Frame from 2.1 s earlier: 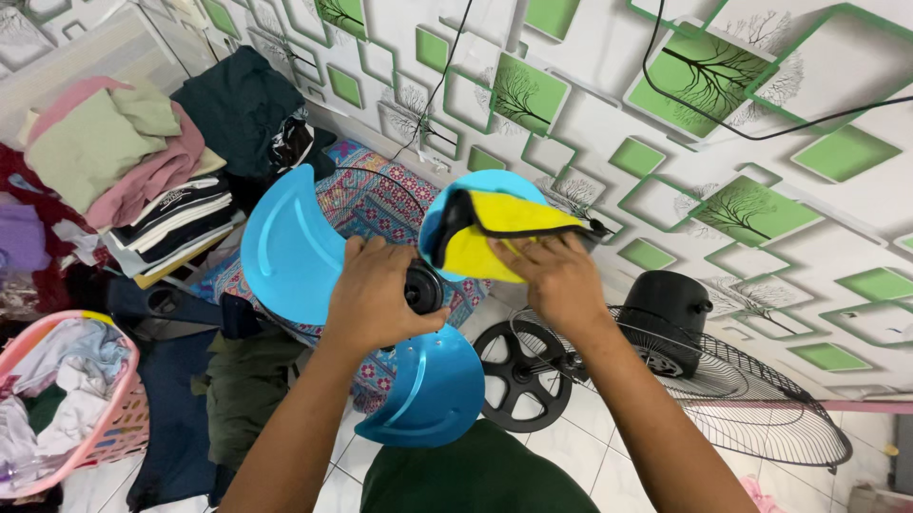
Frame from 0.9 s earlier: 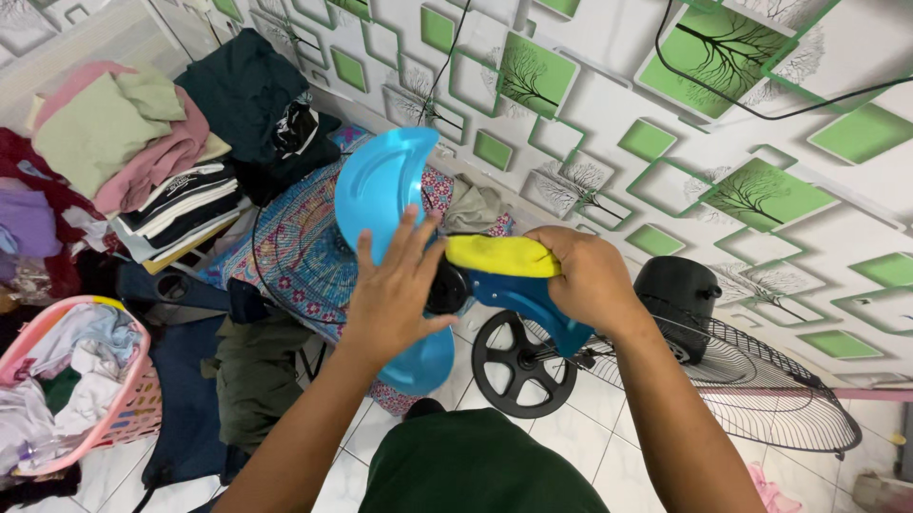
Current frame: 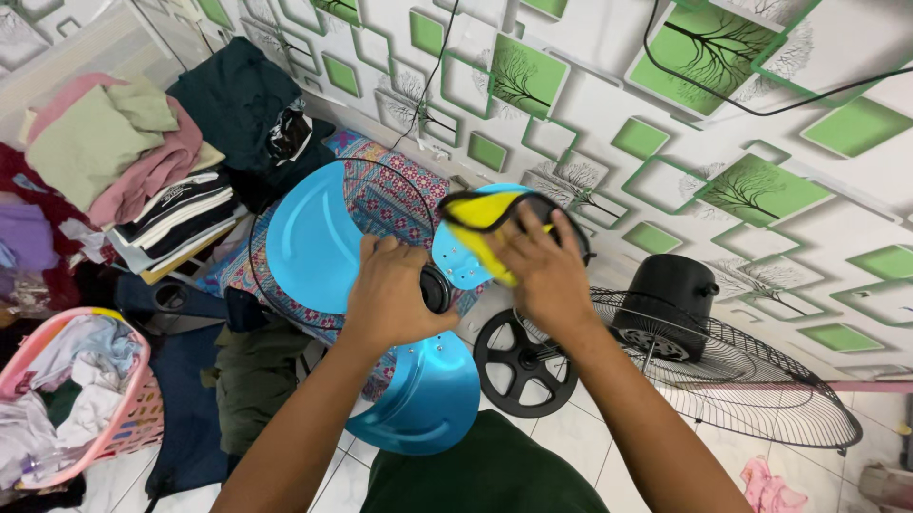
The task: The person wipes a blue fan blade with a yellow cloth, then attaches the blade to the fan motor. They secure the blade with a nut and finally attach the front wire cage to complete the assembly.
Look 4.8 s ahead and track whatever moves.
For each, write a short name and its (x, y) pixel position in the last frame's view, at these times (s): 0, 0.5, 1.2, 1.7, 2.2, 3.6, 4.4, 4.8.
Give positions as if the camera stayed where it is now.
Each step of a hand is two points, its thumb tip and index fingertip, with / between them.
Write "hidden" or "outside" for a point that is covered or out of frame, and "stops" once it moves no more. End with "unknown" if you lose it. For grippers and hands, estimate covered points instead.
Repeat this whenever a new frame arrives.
blue three-blade fan propeller: (428, 291) (433, 288) (412, 272) (435, 272) (454, 338) (384, 276) (392, 287) (402, 278)
yellow and grey cloth: (496, 228) (505, 186) (492, 228) (560, 186) (474, 191) (403, 278) (480, 266) (491, 262)
left hand: (452, 311)/(423, 277) (454, 311)/(425, 277) (436, 290)/(404, 268) (469, 291)/(419, 258) (427, 285)/(427, 262) (328, 226)/(326, 207) (297, 223)/(305, 199) (396, 253)/(283, 209)
right hand: (519, 269)/(486, 224) (507, 250)/(484, 195) (515, 276)/(491, 252) (551, 181)/(558, 166) (506, 212)/(478, 184) (429, 332)/(390, 291) (517, 281)/(516, 218) (522, 256)/(513, 246)

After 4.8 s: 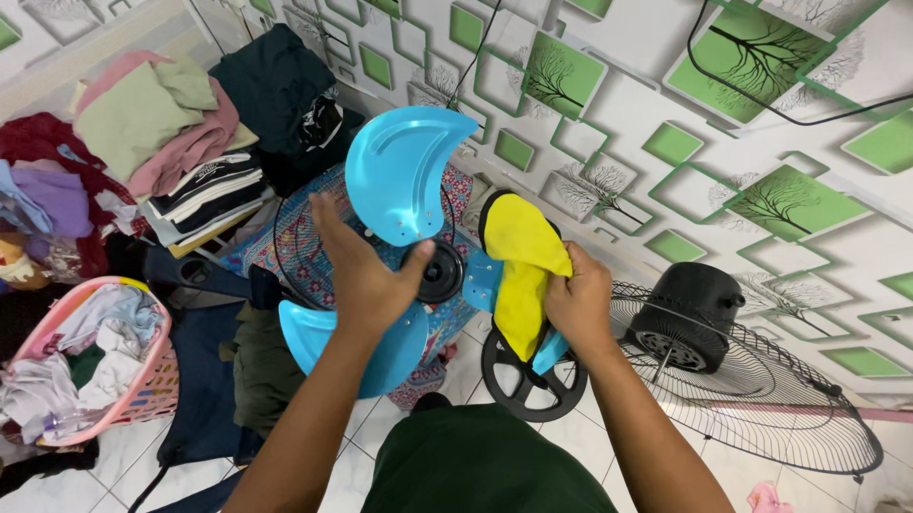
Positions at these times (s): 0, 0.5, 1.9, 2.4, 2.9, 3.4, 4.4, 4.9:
blue three-blade fan propeller: (435, 271) (434, 264) (350, 239) (423, 258) (399, 247) (376, 259) (394, 283) (413, 284)
yellow and grey cloth: (524, 264) (540, 245) (536, 302) (444, 313) (412, 364) (437, 365) (493, 234) (493, 224)
left hand: (433, 245)/(328, 192) (442, 293)/(448, 239) (369, 248)/(335, 208) (420, 272)/(429, 242) (372, 247)/(383, 225) (347, 257)/(378, 245) (408, 304)/(399, 263) (415, 312)/(432, 275)
right hand: (556, 261)/(547, 250) (577, 263)/(578, 215) (570, 302)/(557, 267) (452, 330)/(432, 292) (427, 406)/(402, 377) (477, 394)/(433, 359) (487, 245)/(505, 235) (451, 287)/(446, 289)

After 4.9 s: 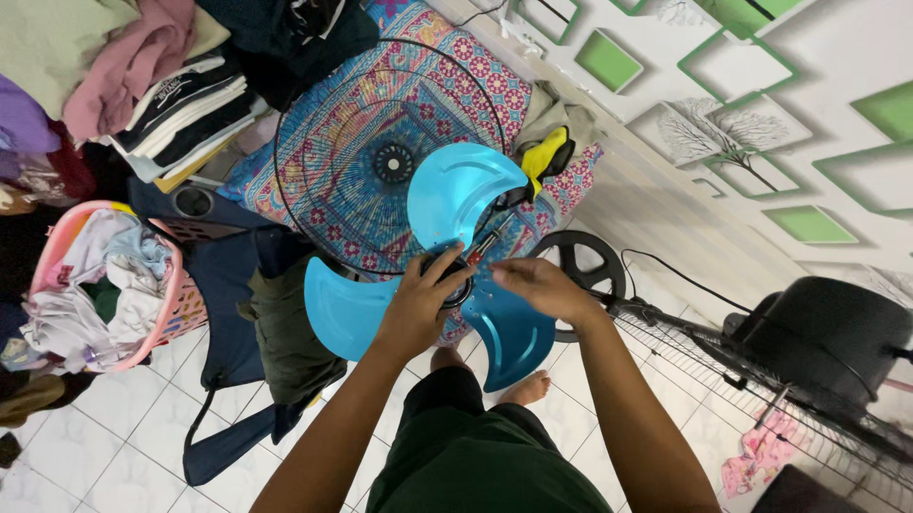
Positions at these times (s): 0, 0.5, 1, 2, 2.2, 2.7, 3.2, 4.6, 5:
blue three-blade fan propeller: (449, 278) (523, 343) outside outside outside outside outside (758, 489) (750, 491)
left hand: (452, 312)/(475, 270) (502, 362)/(538, 342) outside outside outside outside (705, 503)/(770, 501) (680, 482)/(692, 467) (721, 481)/(727, 432)
right hand: (499, 276)/(491, 268) (537, 384)/(541, 337) outside outside outside outside outside (763, 501)/(790, 491) (717, 479)/(743, 468)

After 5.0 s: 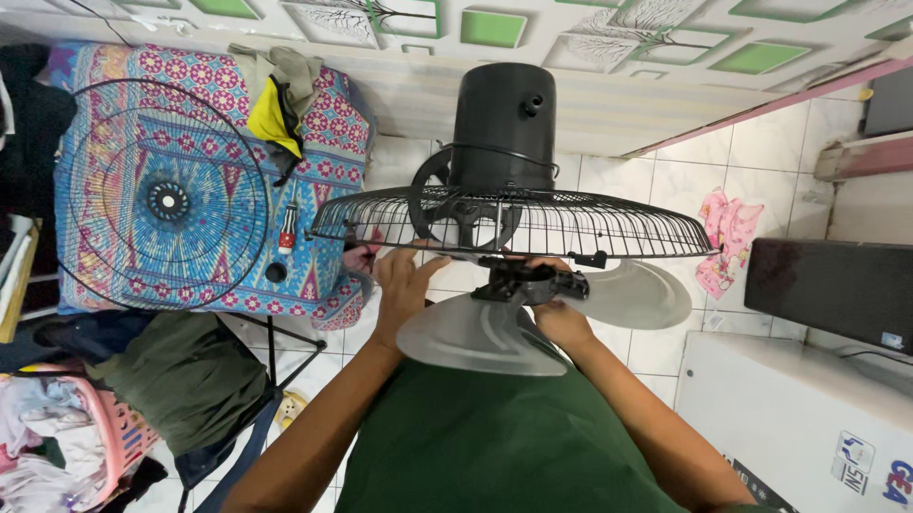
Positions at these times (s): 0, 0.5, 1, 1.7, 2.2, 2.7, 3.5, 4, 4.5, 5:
blue three-blade fan propeller: (521, 285) (510, 294) (502, 306) (500, 306) (504, 299) (499, 292) (498, 270) (498, 266) (501, 266) (500, 258)
left hand: (463, 298)/(446, 255) (474, 301)/(490, 270) (467, 316)/(483, 283) (456, 311)/(483, 279) (486, 311)/(494, 281) (490, 304)/(496, 275) (488, 280)/(491, 256) (491, 278)/(495, 250) (497, 278)/(501, 248) (487, 292)/(484, 267)
right hand: (520, 290)/(528, 267) (519, 300)/(507, 272) (518, 232)/(495, 243) (509, 242)/(493, 242) (522, 318)/(537, 270) (505, 311)/(506, 276) (495, 284)/(505, 255) (500, 285)/(508, 257) (507, 281)/(513, 250) (505, 276)/(513, 244)

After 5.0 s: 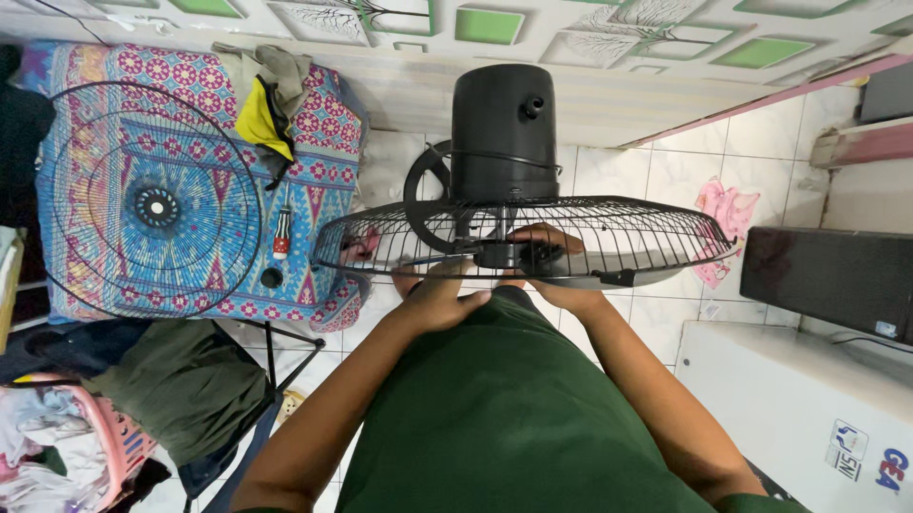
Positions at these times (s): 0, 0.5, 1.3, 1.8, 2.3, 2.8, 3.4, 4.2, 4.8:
blue three-blade fan propeller: (501, 255) (509, 252) (510, 250) (511, 249) (512, 245) (515, 236) (516, 235) (514, 235) (525, 235)
left hand: (489, 290)/(485, 265) (494, 280)/(490, 226) (477, 250)/(490, 219) (481, 247)/(491, 217) (483, 247)/(495, 212) (484, 252)/(492, 214) (479, 253)/(494, 222) (487, 246)/(494, 209) (498, 244)/(501, 226)
right hand: (506, 274)/(515, 241) (507, 266)/(512, 224) (512, 268)/(511, 244) (514, 265)/(514, 230) (514, 261)/(513, 245) (513, 258)/(513, 228) (510, 255)/(518, 220) stops

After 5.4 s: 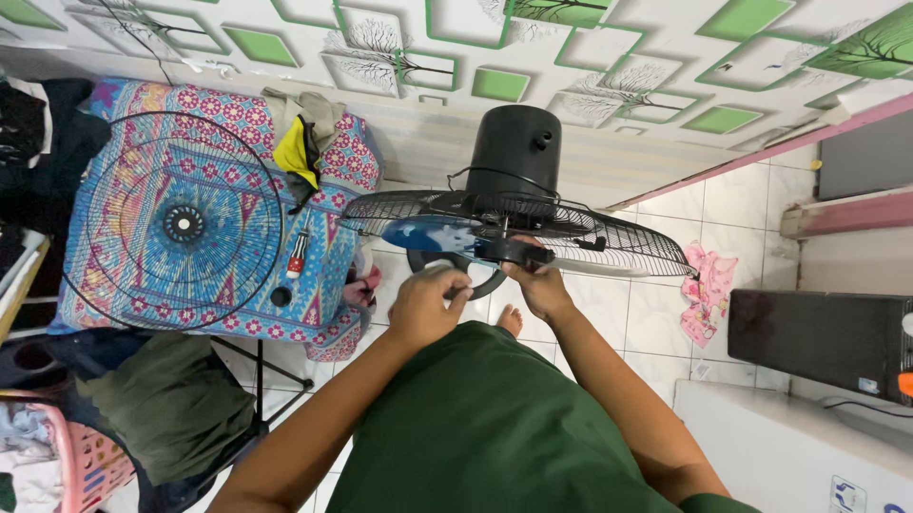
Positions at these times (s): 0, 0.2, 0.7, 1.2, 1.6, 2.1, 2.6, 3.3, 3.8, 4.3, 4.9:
left hand: (472, 293)/(468, 282) (472, 277)/(453, 255) (491, 262)/(496, 223) (470, 267)/(457, 259) (514, 224)/(513, 170) (497, 233)/(522, 209) (505, 228)/(519, 202) (478, 280)/(476, 257) (486, 260)/(485, 234) (485, 259)/(493, 240) (496, 264)/(500, 237)
right hand: (504, 268)/(511, 242) (504, 266)/(504, 251) (522, 271)/(538, 248) (512, 264)/(522, 232) (511, 265)/(520, 231) (514, 259)/(525, 239) (511, 265)/(523, 234) (509, 266)/(513, 241) (507, 264)/(513, 235) (503, 267)/(511, 243) (505, 265)/(515, 236)

